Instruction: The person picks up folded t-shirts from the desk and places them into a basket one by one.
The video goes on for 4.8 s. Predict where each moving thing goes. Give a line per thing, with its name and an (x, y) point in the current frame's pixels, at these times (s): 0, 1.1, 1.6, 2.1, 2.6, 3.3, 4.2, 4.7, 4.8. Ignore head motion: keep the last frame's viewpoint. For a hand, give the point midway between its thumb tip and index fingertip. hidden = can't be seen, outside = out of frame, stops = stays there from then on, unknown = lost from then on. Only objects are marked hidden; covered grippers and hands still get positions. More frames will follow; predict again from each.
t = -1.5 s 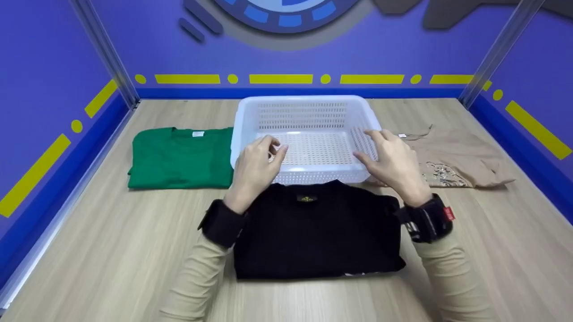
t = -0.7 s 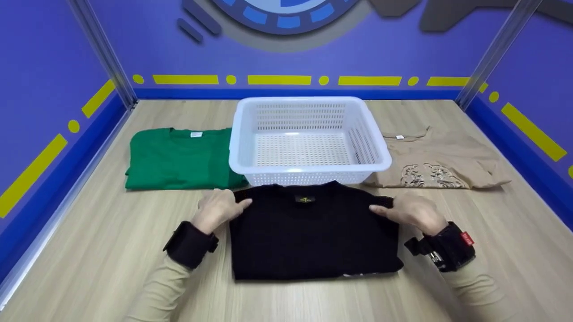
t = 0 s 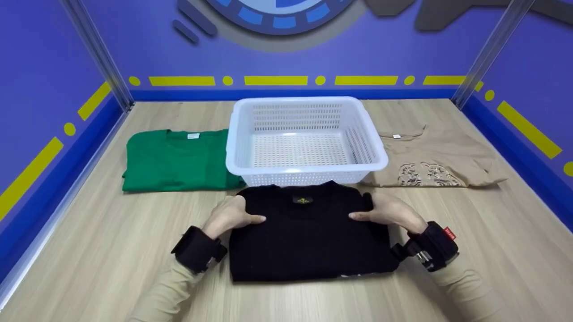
folded black t-shirt: (311, 233) (309, 236) (309, 234) (309, 229) (311, 222) (314, 191) (321, 176) (313, 162) (314, 159)
left hand: (258, 220) (259, 221) (258, 219) (256, 215) (251, 214) (257, 193) (264, 173) (255, 159) (255, 156)
right hand: (354, 207) (354, 214) (357, 220) (362, 216) (368, 211) (377, 187) (386, 169) (378, 158) (379, 156)

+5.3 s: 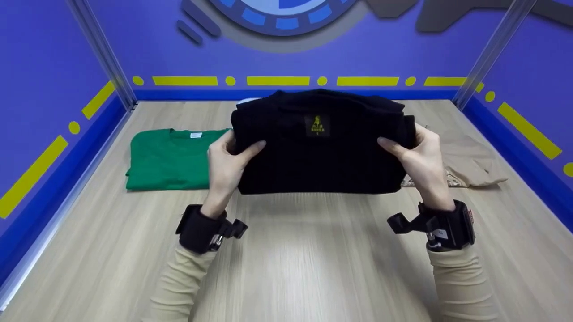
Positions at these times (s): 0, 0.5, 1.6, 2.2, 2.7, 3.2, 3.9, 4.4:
folded black t-shirt: (321, 143) (324, 127) (315, 109) (311, 121) (309, 128) (308, 132) (305, 136) (306, 142)
left hand: (263, 141) (264, 126) (261, 111) (263, 123) (264, 130) (264, 137) (256, 129) (258, 133)
right hand: (384, 139) (389, 120) (376, 103) (365, 113) (359, 120) (357, 127) (357, 131) (354, 132)

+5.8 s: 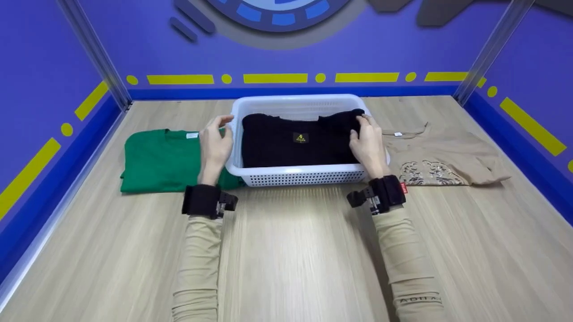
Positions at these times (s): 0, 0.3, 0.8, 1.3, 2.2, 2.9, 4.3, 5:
folded green t-shirt: (178, 161) (178, 161) (178, 161) (179, 160) (179, 165) (179, 186) (183, 229) (191, 236)
left hand: (235, 125) (219, 135) (222, 161) (224, 164) (227, 173) (228, 190) (249, 228) (259, 242)
right hand: (358, 126) (355, 128) (319, 145) (310, 181) (316, 178) stops

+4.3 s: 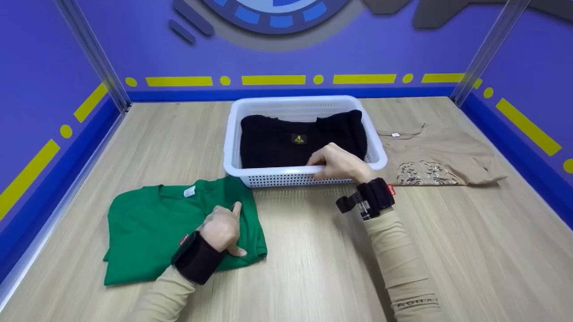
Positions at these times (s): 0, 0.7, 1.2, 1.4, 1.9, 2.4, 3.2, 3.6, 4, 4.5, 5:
folded green t-shirt: (182, 229) (190, 237) (206, 237) (214, 237) (214, 238) (215, 237) (230, 237) (248, 236) (255, 236) (266, 234) (292, 234)
left hand: (248, 229) (258, 243) (270, 248) (278, 249) (240, 235) (227, 241) (240, 243) (257, 238) (242, 232) (245, 233) (266, 231)
right hand: (314, 178) (314, 178) (314, 178) (314, 178) (293, 177) (257, 211) (272, 236) (289, 236) (291, 233) (302, 234) (330, 232)

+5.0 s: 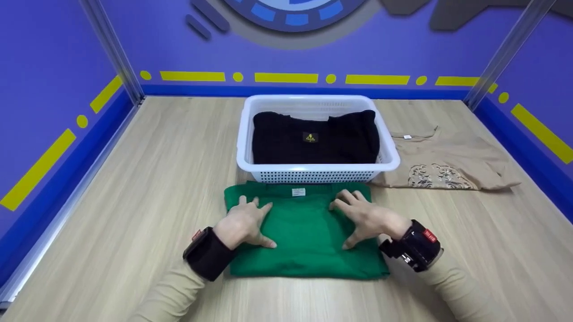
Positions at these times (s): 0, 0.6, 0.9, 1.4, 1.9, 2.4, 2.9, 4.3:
folded green t-shirt: (303, 231) (319, 231) (319, 230) (319, 230) (320, 234) (324, 226) (329, 223) (327, 169)
left hand: (276, 227) (287, 220) (267, 207) (272, 215) (270, 220) (268, 215) (274, 212) (265, 164)
right hand: (339, 231) (356, 229) (371, 212) (370, 218) (372, 217) (378, 209) (382, 203) (395, 166)

